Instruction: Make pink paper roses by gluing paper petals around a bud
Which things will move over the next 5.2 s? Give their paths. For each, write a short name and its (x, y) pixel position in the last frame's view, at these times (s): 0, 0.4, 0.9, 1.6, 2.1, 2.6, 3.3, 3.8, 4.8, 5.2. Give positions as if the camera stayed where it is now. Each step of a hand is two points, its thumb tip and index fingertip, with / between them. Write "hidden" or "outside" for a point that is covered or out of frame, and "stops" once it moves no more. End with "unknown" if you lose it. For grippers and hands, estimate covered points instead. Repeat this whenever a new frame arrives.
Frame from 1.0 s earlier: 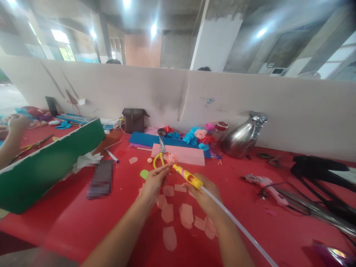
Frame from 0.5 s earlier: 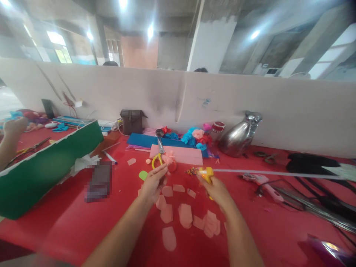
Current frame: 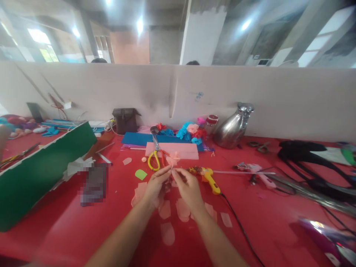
pink paper rose: (173, 159) (174, 160) (170, 162) (168, 162) (169, 162) (170, 162) (168, 162) (169, 162) (163, 157) (166, 159)
left hand: (173, 171)/(172, 164) (171, 171)/(172, 168) (169, 170)/(169, 172) (167, 169)/(168, 170) (166, 168)/(168, 172) (164, 167)/(168, 171) (167, 170)/(166, 171) (170, 173)/(172, 170) (164, 166)/(163, 167) (165, 167)/(164, 166)
right hand: (173, 171)/(170, 172) (175, 171)/(173, 175) (171, 173)/(170, 180) (170, 174)/(169, 180) (170, 175)/(168, 180) (171, 175)/(169, 179) (169, 176)/(168, 181) (172, 174)/(168, 175) (195, 169)/(193, 167) unknown

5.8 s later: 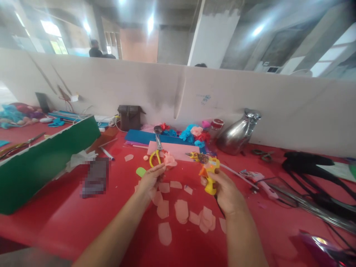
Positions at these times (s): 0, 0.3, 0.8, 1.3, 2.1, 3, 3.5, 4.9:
yellow hot glue gun: (210, 168) (207, 171) (202, 171) (190, 173) stops
right hand: (209, 173)/(205, 168) (198, 176)/(199, 175) (192, 175)/(191, 176) (185, 176)/(184, 176) stops

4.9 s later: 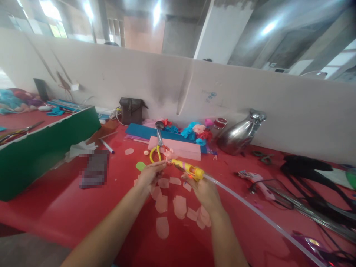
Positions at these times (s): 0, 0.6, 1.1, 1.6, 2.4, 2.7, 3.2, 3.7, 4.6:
yellow hot glue gun: (191, 171) (190, 172) (191, 171) (210, 173) (215, 181) stops
pink paper rose: (169, 154) (169, 155) (169, 155) (169, 155) (181, 160) (181, 161) (181, 161) (176, 166) (181, 160)
left hand: (167, 165)/(166, 160) (167, 165)/(166, 160) (167, 165)/(166, 160) (165, 165)/(166, 159) (177, 172)/(177, 166) (178, 172)/(178, 165) (177, 172)/(177, 165) (175, 171)/(174, 169) (178, 172)/(177, 164)
right hand: (184, 174)/(186, 174) (183, 175)/(186, 174) (184, 174)/(187, 174) (204, 169)/(205, 179) (181, 168)/(180, 165) (181, 168)/(181, 167) (182, 168)/(184, 166) (188, 170)/(186, 173) (182, 169)/(182, 168)

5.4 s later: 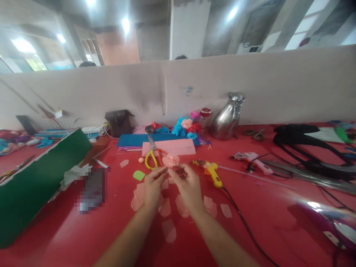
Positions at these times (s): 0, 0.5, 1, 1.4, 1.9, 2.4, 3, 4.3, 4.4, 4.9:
pink paper rose: (171, 161) (172, 159) (173, 159) (166, 160) (170, 160) (166, 165) (170, 174) (179, 166) (176, 165) (171, 159)
left hand: (169, 172)/(168, 166) (169, 173)/(169, 167) (170, 172)/(171, 167) (165, 168)/(166, 168) (160, 166)/(161, 168) (168, 171)/(168, 168) (167, 175)/(170, 173) (162, 170)/(162, 169) (159, 168)/(159, 170) (159, 164)/(158, 169)
right hand: (171, 169)/(173, 167) (175, 167)/(174, 167) (172, 168)/(173, 168) (168, 171)/(169, 171) (170, 169)/(171, 169) (168, 172)/(168, 171) (172, 177)/(168, 173) (175, 170)/(174, 163) (175, 171)/(173, 166) (172, 170)/(173, 169)

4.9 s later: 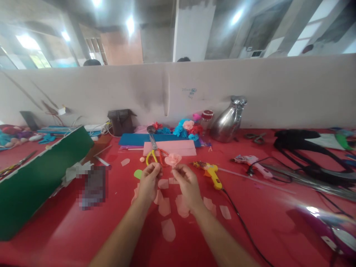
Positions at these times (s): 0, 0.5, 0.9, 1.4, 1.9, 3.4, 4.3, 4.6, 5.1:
pink paper rose: (173, 159) (173, 159) (172, 159) (171, 161) (169, 161) (170, 169) (172, 173) (174, 175) (169, 159)
left hand: (161, 164)/(160, 169) (167, 168)/(166, 164) (166, 168)/(167, 165) (168, 170)/(167, 170) (168, 169)/(167, 171) (170, 173)/(172, 170) (168, 174)/(172, 170) (170, 174)/(174, 172) (167, 168)/(167, 166)
right hand: (174, 170)/(174, 169) (174, 169)/(174, 169) (174, 169)/(175, 169) (173, 171)/(174, 170) (171, 171)/(172, 171) (171, 172)/(171, 169) (174, 182)/(172, 165) (173, 182)/(171, 166) (174, 167)/(174, 170)

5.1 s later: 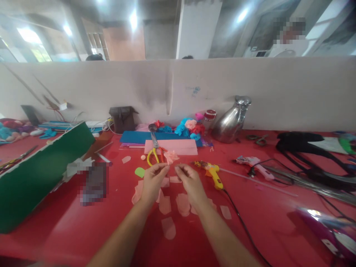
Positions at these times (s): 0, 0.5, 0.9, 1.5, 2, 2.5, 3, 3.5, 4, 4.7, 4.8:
pink paper rose: (171, 157) (176, 161) (177, 161) (175, 160) (174, 168) (171, 159) (170, 161) (157, 153) (164, 157) (160, 155) (159, 155)
pink paper petal: (175, 179) (175, 179) (175, 179) (175, 179) (175, 179) (175, 179) (175, 179) (175, 179) (168, 179) (164, 193) (156, 198)
left hand: (169, 167)/(169, 165) (172, 170)/(173, 168) (174, 171)/(176, 169) (173, 170)/(175, 168) (174, 173)/(175, 167) (171, 169)/(172, 167) (170, 170)/(170, 169) (158, 162)/(156, 160) (164, 165)/(163, 164) (160, 163)/(159, 162) (160, 163)/(159, 161)
right hand: (176, 166)/(176, 168) (172, 169)/(175, 166) (175, 166)/(174, 167) (173, 168)/(173, 167) (174, 172)/(175, 174) (177, 169)/(174, 168) (180, 167)/(176, 171) (178, 171)/(173, 169) (174, 179)/(171, 182) (170, 191)/(172, 193) (172, 185)/(172, 188)

